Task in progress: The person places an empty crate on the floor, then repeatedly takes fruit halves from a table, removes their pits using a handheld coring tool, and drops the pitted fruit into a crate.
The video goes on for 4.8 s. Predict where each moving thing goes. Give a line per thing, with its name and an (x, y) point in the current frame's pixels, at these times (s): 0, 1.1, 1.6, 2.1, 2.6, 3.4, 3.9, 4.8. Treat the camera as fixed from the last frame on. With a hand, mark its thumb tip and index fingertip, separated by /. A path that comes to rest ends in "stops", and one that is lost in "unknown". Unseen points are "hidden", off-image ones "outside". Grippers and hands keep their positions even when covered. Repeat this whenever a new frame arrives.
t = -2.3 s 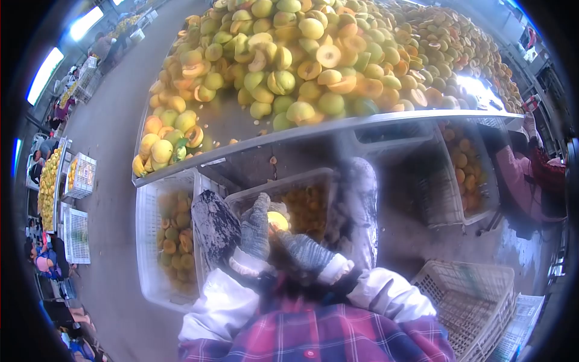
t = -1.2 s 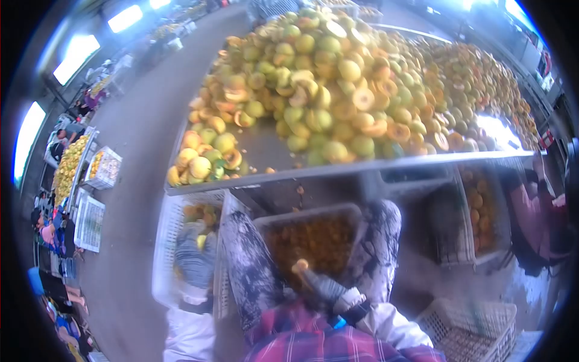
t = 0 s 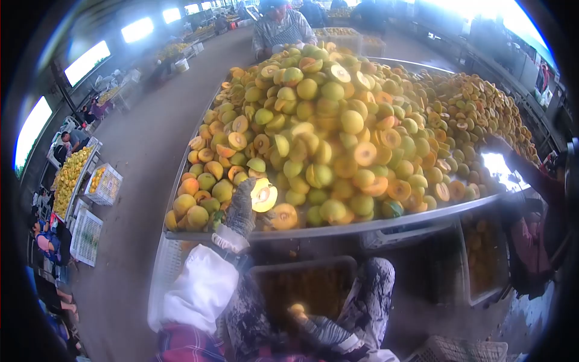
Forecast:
metal coring tool: (296, 311) (290, 300) (300, 315) (294, 328) (297, 310) (300, 303) (298, 314) (303, 322)
yellow peach half: (263, 195) (293, 304) (271, 300) (281, 306) (292, 305) (303, 301) (300, 307) (306, 314)
left hand: (253, 178)/(266, 183) (287, 300)/(291, 302) (269, 298)/(275, 288) (288, 303)/(284, 292) (293, 300)/(288, 291) (309, 300)/(301, 290) (301, 301)/(302, 293) (304, 299)/(306, 303)
right hand: (301, 332)/(292, 311) (287, 305)/(291, 296) (298, 334)/(295, 317) (292, 339)/(289, 330) (296, 319)/(295, 313) (309, 317)/(301, 305) (300, 326)/(290, 319) (307, 326)/(289, 322)

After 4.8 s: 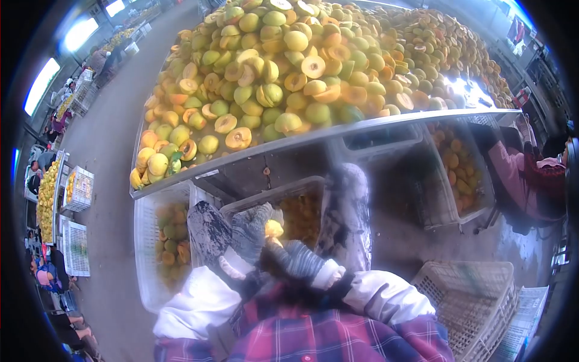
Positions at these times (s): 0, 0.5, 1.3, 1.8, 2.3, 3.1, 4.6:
metal coring tool: (273, 241) (271, 238) (263, 244) (270, 260) (272, 244) (253, 216) (273, 240)
yellow peach half: (273, 229) (270, 225) (262, 236) (187, 251) hidden hidden hidden
orange-yellow peach half: (238, 138) (238, 138) (238, 138) (238, 138) (242, 138) (247, 208) (264, 217)
left hand: (266, 209)/(271, 215) (266, 207)/(275, 217) (246, 210)/(273, 218) (177, 232)/(185, 228) (245, 132)/(226, 131) (225, 192)/(245, 191) (251, 198)/(261, 189)
right hand: (277, 244)/(260, 245) (271, 241)/(261, 249) (264, 259)/(260, 250) (273, 287)/(263, 253) (266, 251)/(267, 247) (259, 229)/(253, 215) (273, 236)/(268, 257)

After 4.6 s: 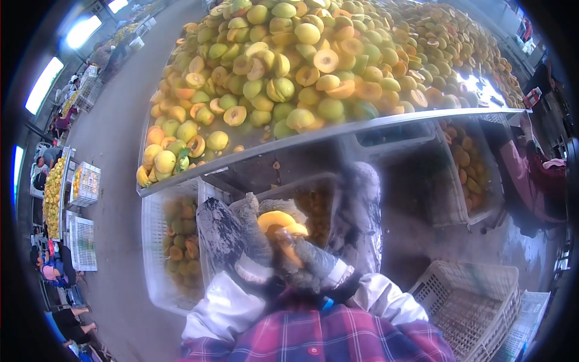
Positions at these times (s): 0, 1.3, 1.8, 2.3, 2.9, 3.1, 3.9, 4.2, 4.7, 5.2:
metal coring tool: (285, 243) (267, 216) (271, 224) (280, 223) (290, 241) (290, 255) (281, 257) (285, 243) (284, 232) (276, 232)
yellow peach half: (235, 115) (243, 188) (266, 216) (275, 217) (289, 230) (286, 242) hidden hidden hidden hidden
yellow-green peach half: (217, 140) (217, 140) (217, 140) (217, 140) (217, 140) (217, 140) (217, 140) (220, 152) (229, 181) (263, 230)
left hand: (264, 205)/(274, 193) (235, 171)/(245, 163) (254, 202)/(259, 195) (251, 199)/(267, 197) (269, 189)/(297, 216) (272, 203)/(299, 231) (175, 184)/(157, 167) (230, 139)/(221, 126) (211, 160)/(231, 156) (260, 207)/(270, 209)
right hand: (285, 238)/(279, 259) (274, 235)/(268, 213) (279, 244)/(267, 221) (281, 238)/(274, 221) (290, 261)/(278, 251) (289, 268)/(275, 251) (282, 258)/(282, 264) (287, 243)/(282, 244) (284, 242)/(277, 231) (276, 247)/(274, 235)

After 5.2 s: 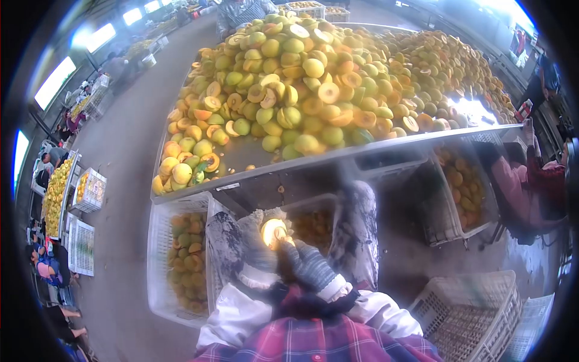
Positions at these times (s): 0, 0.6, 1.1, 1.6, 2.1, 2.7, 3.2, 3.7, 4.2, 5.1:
metal coring tool: (283, 237) (291, 238) (296, 243) (294, 251) (292, 267) (290, 246) (287, 247) (276, 232) (281, 237) (290, 241)
yellow-green peach half: (273, 232) (291, 229) (296, 231) (296, 243) hidden hidden hidden hidden hidden hidden
yellow peach half: (232, 129) (232, 129) (232, 129) (232, 129) (232, 129) (231, 122) (229, 151) (262, 225) (274, 231) (289, 230)
left hand: (272, 210)/(280, 214) (270, 212)/(283, 215) (280, 194)/(304, 218) (273, 204)/(303, 226) (209, 232)/(203, 232) (236, 131)/(232, 121) (227, 150)/(231, 143) (238, 205)/(265, 207) (250, 217)/(245, 217) (274, 198)/(294, 215)
right hand: (283, 250)/(281, 240) (295, 259)/(292, 239) (300, 245)/(289, 253) (291, 265)/(284, 256) (294, 281)/(286, 266) (288, 245)/(283, 258) (290, 249)/(286, 247) (283, 247)/(275, 234) (286, 259)/(280, 234) (288, 257)/(281, 252)

